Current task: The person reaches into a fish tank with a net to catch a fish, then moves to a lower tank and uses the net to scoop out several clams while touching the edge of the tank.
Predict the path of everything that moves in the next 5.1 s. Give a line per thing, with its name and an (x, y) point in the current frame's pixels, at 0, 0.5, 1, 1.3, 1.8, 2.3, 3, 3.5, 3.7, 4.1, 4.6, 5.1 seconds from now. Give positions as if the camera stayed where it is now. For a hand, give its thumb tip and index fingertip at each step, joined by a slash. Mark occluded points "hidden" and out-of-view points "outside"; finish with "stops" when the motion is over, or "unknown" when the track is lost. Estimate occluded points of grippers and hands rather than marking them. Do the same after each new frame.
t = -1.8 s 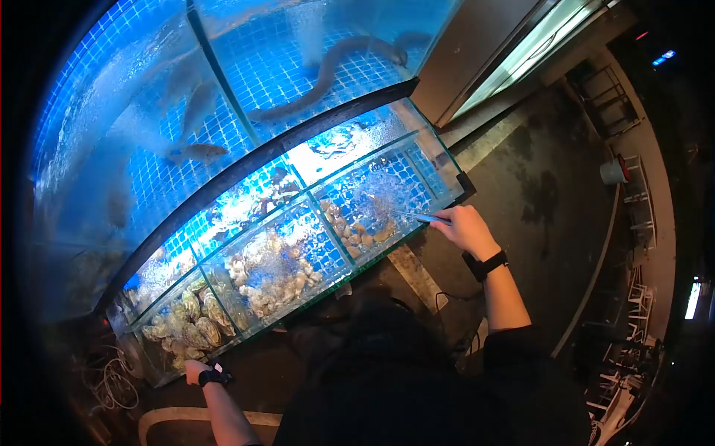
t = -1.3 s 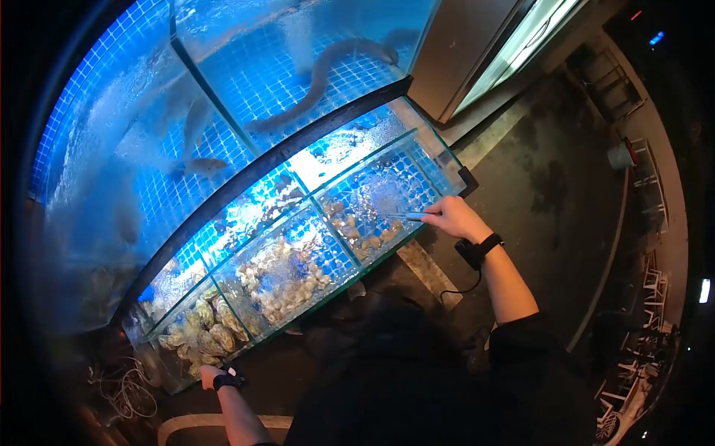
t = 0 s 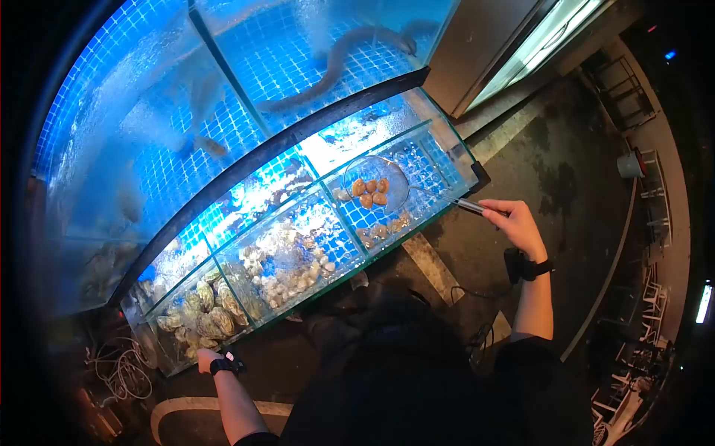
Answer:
long-handled metal mesh scoop net: (408, 190) (399, 189) (396, 182) (333, 217) (259, 275) (262, 269) (273, 271) (271, 281) (277, 279) (268, 277) (278, 283) (283, 281)
scoopful of orange-brown clams: (370, 192) (356, 205) hidden hidden hidden hidden hidden hidden hidden hidden hidden hidden
left hand: (213, 357)/(208, 357) (213, 354)/(207, 357) (202, 348)/(207, 358) stops
right hand: (486, 213)/(483, 206) (468, 226)/(467, 210) (480, 225)/(477, 207) (435, 238)/(424, 221) (320, 283)/(309, 270) (307, 274)/(302, 262) (318, 268)/(316, 258) (308, 275)/(311, 267) (310, 262)/(313, 257) (304, 277)/(304, 268) (321, 283)/(315, 273) (320, 267)/(325, 260)

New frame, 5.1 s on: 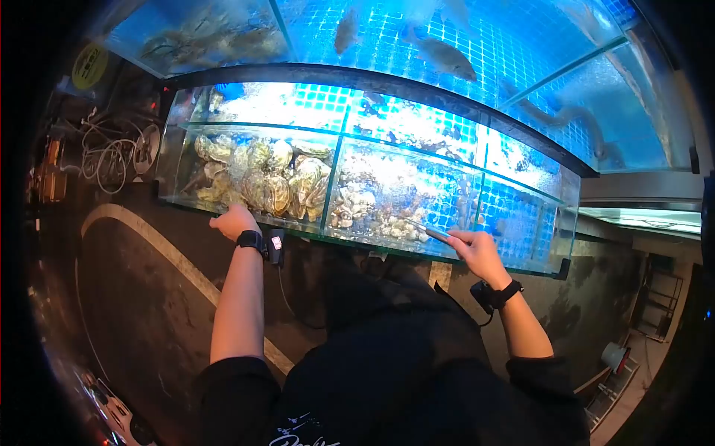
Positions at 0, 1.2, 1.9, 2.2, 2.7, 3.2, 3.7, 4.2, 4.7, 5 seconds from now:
long-handled metal mesh scoop net: (400, 220) (420, 211) (418, 214) (426, 206) (454, 206) (500, 207) (554, 210) (559, 190) (550, 175) (549, 171)
scoopful of pale clams: (369, 209) (376, 192) (373, 196) (376, 211) hidden hidden hidden hidden hidden hidden
right hand: (451, 240)/(452, 235) (493, 264)/(488, 255) (477, 270)/(479, 253) (480, 271)/(483, 252) (498, 279)/(506, 263) (516, 293)/(528, 281) (552, 296)/(563, 288) (562, 244)/(570, 234) (557, 213)/(564, 206) (564, 210)/(567, 205)

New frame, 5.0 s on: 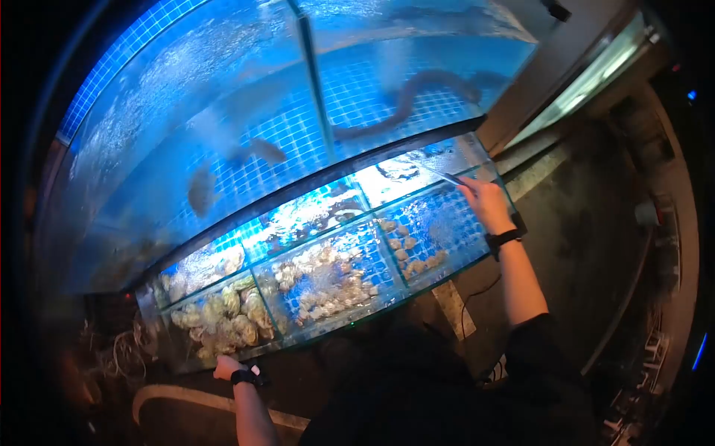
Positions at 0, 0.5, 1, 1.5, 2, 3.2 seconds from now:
long-handled metal mesh scoop net: (422, 167) (415, 183) (420, 182) (428, 175) (437, 174) (427, 190)
left hand: (218, 355)/(219, 365) (217, 357)/(213, 370) (220, 357)/(218, 365) (218, 355)/(218, 365) (232, 366)/(219, 363) (219, 353)/(218, 365)
right hand: (462, 188)/(463, 180) (452, 180)/(453, 183) (455, 177)/(455, 184) (475, 172)/(470, 178) (496, 182)/(487, 186) (477, 242)/(475, 229)

